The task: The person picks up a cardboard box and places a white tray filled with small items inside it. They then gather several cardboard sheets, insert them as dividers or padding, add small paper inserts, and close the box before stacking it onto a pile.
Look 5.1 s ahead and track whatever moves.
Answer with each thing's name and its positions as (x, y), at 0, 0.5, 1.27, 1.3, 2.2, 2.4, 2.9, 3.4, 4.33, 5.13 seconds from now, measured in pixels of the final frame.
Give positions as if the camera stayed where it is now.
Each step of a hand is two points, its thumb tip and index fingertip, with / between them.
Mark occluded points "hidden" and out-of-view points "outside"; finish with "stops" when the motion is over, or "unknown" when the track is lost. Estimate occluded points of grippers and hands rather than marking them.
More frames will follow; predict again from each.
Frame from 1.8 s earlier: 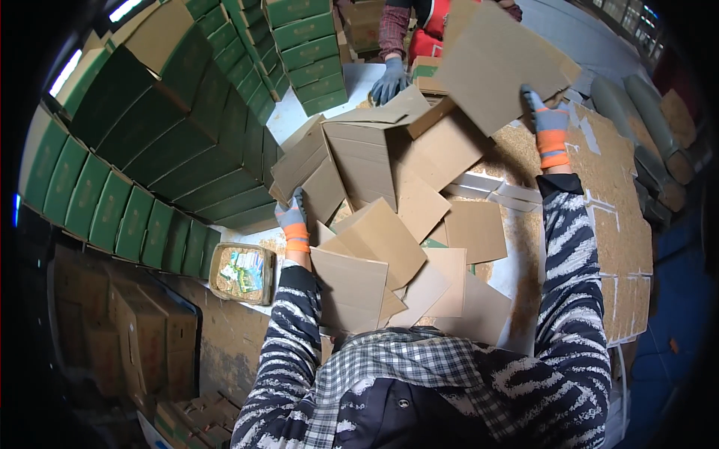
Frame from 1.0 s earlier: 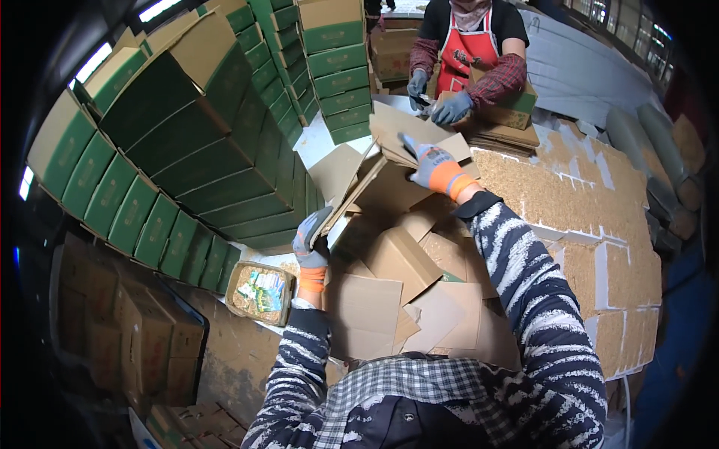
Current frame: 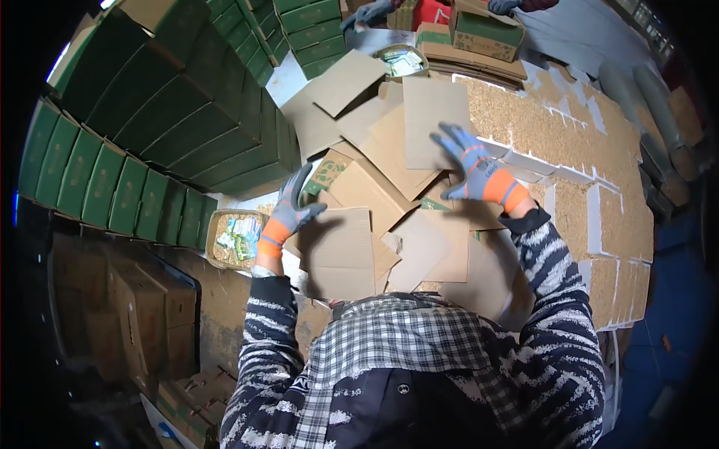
bunch of brown cardboard sheets: (376, 222) (385, 237) (362, 140) (361, 141) (380, 140) (377, 142) (380, 176) (376, 203) (382, 128) (382, 128)
bunch of grey-brown cardboard sheets: hidden hidden (330, 254) (330, 254) (330, 254) (330, 254) (330, 254) (330, 254) (334, 248) (363, 246)
bunch of tan cardboard sheets: (489, 275) (489, 275) (489, 275) (489, 275) (489, 275) (489, 275) (489, 275) (489, 275) (490, 275) (468, 267)
left hand: (327, 205)/(310, 164) (340, 236)/(323, 189) (299, 138)/(296, 117) (300, 138)/(299, 117) (346, 129)/(336, 114) (343, 131)/(330, 118) (338, 149)/(338, 135) (363, 155)/(374, 135) (306, 235)/(283, 214) (333, 246)/(329, 227)
right hand: (449, 199)/(437, 138) (434, 255)/(468, 216) (461, 131)/(491, 89) (443, 135)/(453, 92) (479, 101)/(459, 87) (472, 94)/(451, 78) (473, 190)/(435, 110) (461, 186)/(439, 102) (527, 270)/(527, 267) (479, 290)/(479, 282)

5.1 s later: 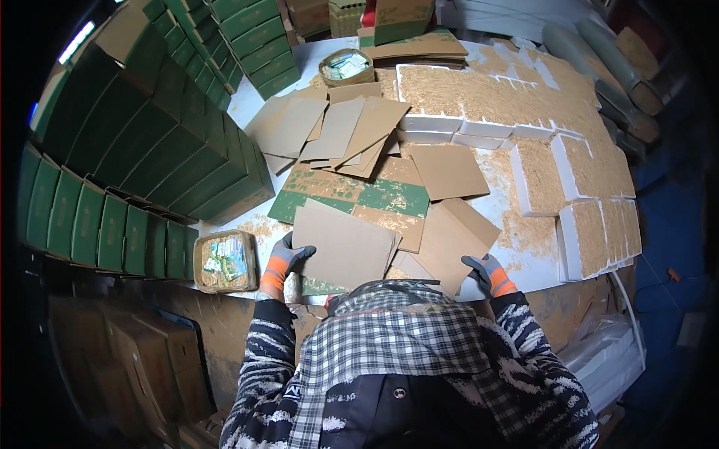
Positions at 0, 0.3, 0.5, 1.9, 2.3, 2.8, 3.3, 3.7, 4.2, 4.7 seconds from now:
bunch of grey-brown cardboard sheets: (343, 244) (298, 195) (285, 135) (291, 138) (291, 138) (291, 138) hidden hidden hidden hidden
bunch of tan cardboard sheets: (452, 244) (492, 227) (450, 160) (329, 115) stops
green and brown cardboard box: (354, 202) (354, 202) (354, 202) (379, 241) (374, 257) (395, 226) (404, 230) (423, 223) (420, 222) (418, 211)
left hand: (314, 248)/(307, 233) (264, 207)/(263, 198) (262, 169)/(264, 160) (332, 252)/(313, 226) (340, 231)/(326, 214) (340, 208)/(345, 192) (361, 232)/(381, 202) (362, 162)/(364, 146) (351, 192)/(357, 178) (399, 238)/(403, 205)
right hand: (466, 261)/(465, 254) (521, 225)/(517, 214) (496, 162)/(488, 151) (387, 285)/(379, 252) (415, 243)/(415, 204) (436, 229)/(430, 210) (436, 228)/(427, 212) (418, 260)/(411, 248) (418, 250)/(400, 219) (424, 276)/(424, 250)

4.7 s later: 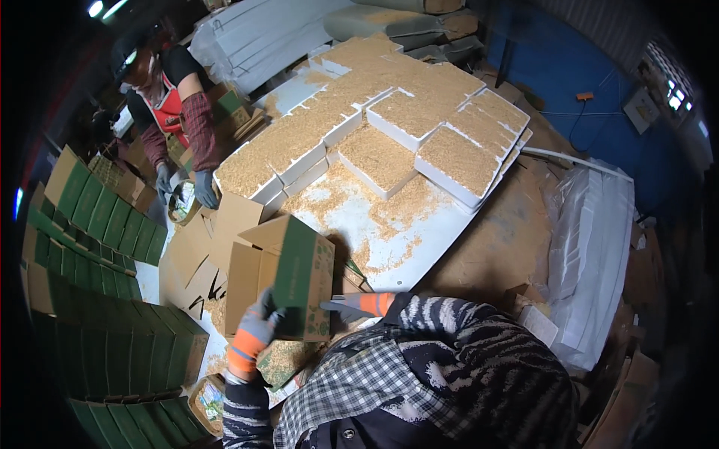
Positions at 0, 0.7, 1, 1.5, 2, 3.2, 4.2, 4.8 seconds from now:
bunch of tan cardboard sheets: (193, 245) (193, 245) (193, 245) (193, 245) (193, 245) (193, 245) (200, 267) (206, 270)
single brown cardboard sheet: (236, 222) (236, 222) (236, 222) (236, 222) (236, 222) (230, 254) (209, 251) (249, 266)
green and brown cardboard box: (281, 281) (303, 274) (303, 274) (313, 278) (301, 278) stops
white foam tray filled with husks: (456, 163) (471, 160) (408, 155) (271, 278) (292, 293) stops
left hand: (279, 312)/(265, 286) (260, 302)/(239, 290) (269, 301)/(249, 290) (266, 301)/(242, 293) (268, 315)/(243, 292) (205, 277)/(217, 266) (189, 285)/(193, 287) (198, 315)/(181, 322)
right hand: (336, 318)/(322, 298) (478, 180)/(484, 171) (468, 186)/(466, 168) (303, 258)/(286, 214) (291, 265)/(281, 247) (250, 226)/(228, 211) (231, 209)/(223, 204) (309, 250)/(296, 253)

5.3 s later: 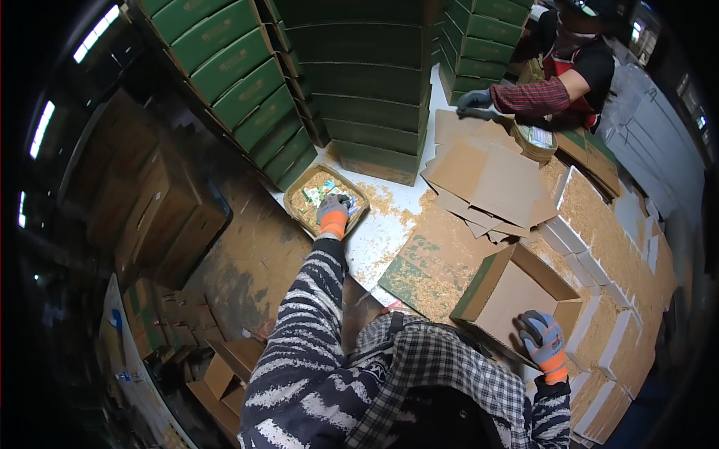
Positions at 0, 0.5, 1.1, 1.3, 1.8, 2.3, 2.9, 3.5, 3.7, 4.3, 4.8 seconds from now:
single brown cardboard sheet: (517, 309) (528, 316) (501, 310) (519, 302) hidden hidden hidden hidden hidden hidden hidden
green and brown cardboard box: (515, 305) (520, 304) (500, 291) (509, 287) (587, 11) outside outside hidden hidden hidden hidden
small printed paper leaflet: (346, 207) (528, 280) (510, 295) (504, 290) hidden hidden hidden hidden hidden hidden hidden
tall stack of green boxes: (365, 90) (365, 90) (365, 90) (365, 90) (365, 90) (329, 48) (376, 47) (351, 59) (393, 53) stops
rectangular wicker basket of leaflets: (325, 201) (325, 201) (325, 201) (325, 201) (325, 201) (325, 201) (325, 201) (325, 201) (328, 202) (415, 228) (439, 250)
green and brown cardboard box: (438, 264) (438, 264) (438, 264) (438, 264) (438, 264) (438, 264) (438, 264) (438, 264) (438, 264) (438, 264) (536, 344)
left hand: (346, 203)/(343, 199) (507, 286)/(521, 277) (490, 287)/(484, 258) (483, 253)/(484, 245) outside outside (382, 128)/(351, 136) (349, 136)/(347, 129) (358, 214)/(348, 195) (411, 274)/(424, 264) (487, 297)/(501, 277)
right hand: (522, 338)/(525, 321) (570, 321)/(580, 309) (525, 319)/(537, 305) (537, 318)/(553, 297) (644, 93)/(638, 71) outside outside outside (467, 167)/(481, 127) (478, 345)/(496, 324) (505, 343)/(526, 325)

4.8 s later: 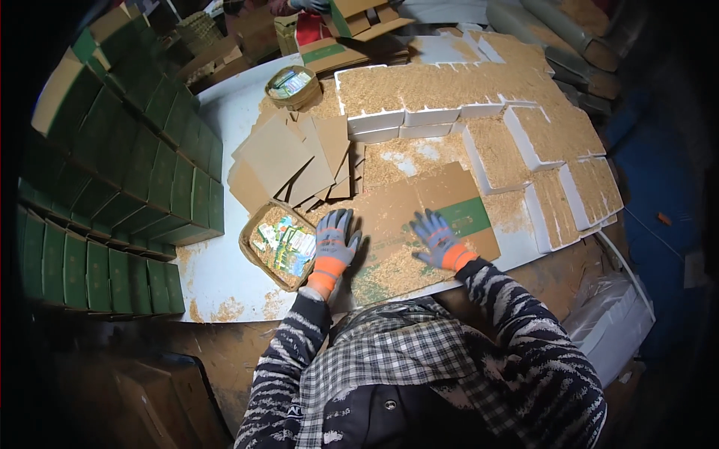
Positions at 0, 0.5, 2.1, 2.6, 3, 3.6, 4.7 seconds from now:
green and brown cardboard box: (418, 230) (442, 226) (422, 179) (426, 198) (411, 205) (435, 244) (414, 217)
white foam tray filled with husks: (495, 155) (495, 155) (495, 155) (486, 154) (480, 154) (444, 182) (411, 224)
left hand: (356, 235)/(347, 212) (382, 228)/(362, 213) (367, 206)/(363, 179) (398, 246)/(391, 243) (352, 228)/(330, 208) (368, 203)/(350, 190) (319, 243)/(305, 232)
right hand: (417, 247)/(419, 217) (444, 203)/(444, 162) (444, 221)/(442, 204) (463, 176)/(493, 191) (490, 179)/(490, 179) (501, 183)/(492, 137) (335, 180)/(321, 186)

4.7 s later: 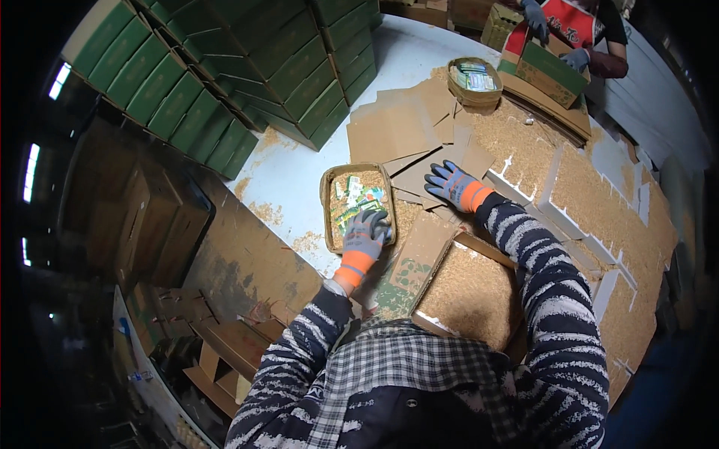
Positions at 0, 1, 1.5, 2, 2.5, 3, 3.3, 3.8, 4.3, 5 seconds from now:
rectangular wicker basket of leaflets: (357, 207) (357, 207) (357, 207) (357, 207) (357, 207) (356, 210) (362, 212) (373, 216) stops
green and brown cardboard box: (470, 292) (470, 292) (470, 292) (470, 292) (470, 292) (462, 279) (349, 214) (274, 188) (276, 197) (276, 197)
single brown cardboard sheet: (433, 174) (435, 170) (530, 264) (479, 296) (479, 290) (460, 285) (355, 220) (272, 190) (264, 183) (264, 183)
small printed paper leaflet: (374, 224) (350, 270) (369, 279) (461, 287) (463, 283) (433, 278) (353, 233) (256, 196) (249, 192) (249, 192)
green and brown cardboard box: (410, 269) (410, 269) (410, 269) (410, 269) (410, 269) (410, 269) (410, 269) (410, 269) (410, 269) (465, 302)
left hand: (388, 234)/(386, 216) (348, 260)/(346, 256) (373, 252)/(374, 248) (456, 274)/(466, 273) (430, 273)/(422, 241) (388, 255)/(390, 235) (370, 257)/(369, 241) (371, 302)/(378, 283) (295, 228)/(297, 217) (445, 278)/(449, 248)
right hand: (446, 194)/(431, 187) (439, 198)/(435, 195) (488, 283)/(489, 274) (489, 310)/(493, 293) (526, 312)/(541, 290) (502, 303)/(515, 280) (410, 241)/(424, 213) (295, 196)/(333, 186) (464, 285)/(475, 266) (457, 334)/(478, 311)

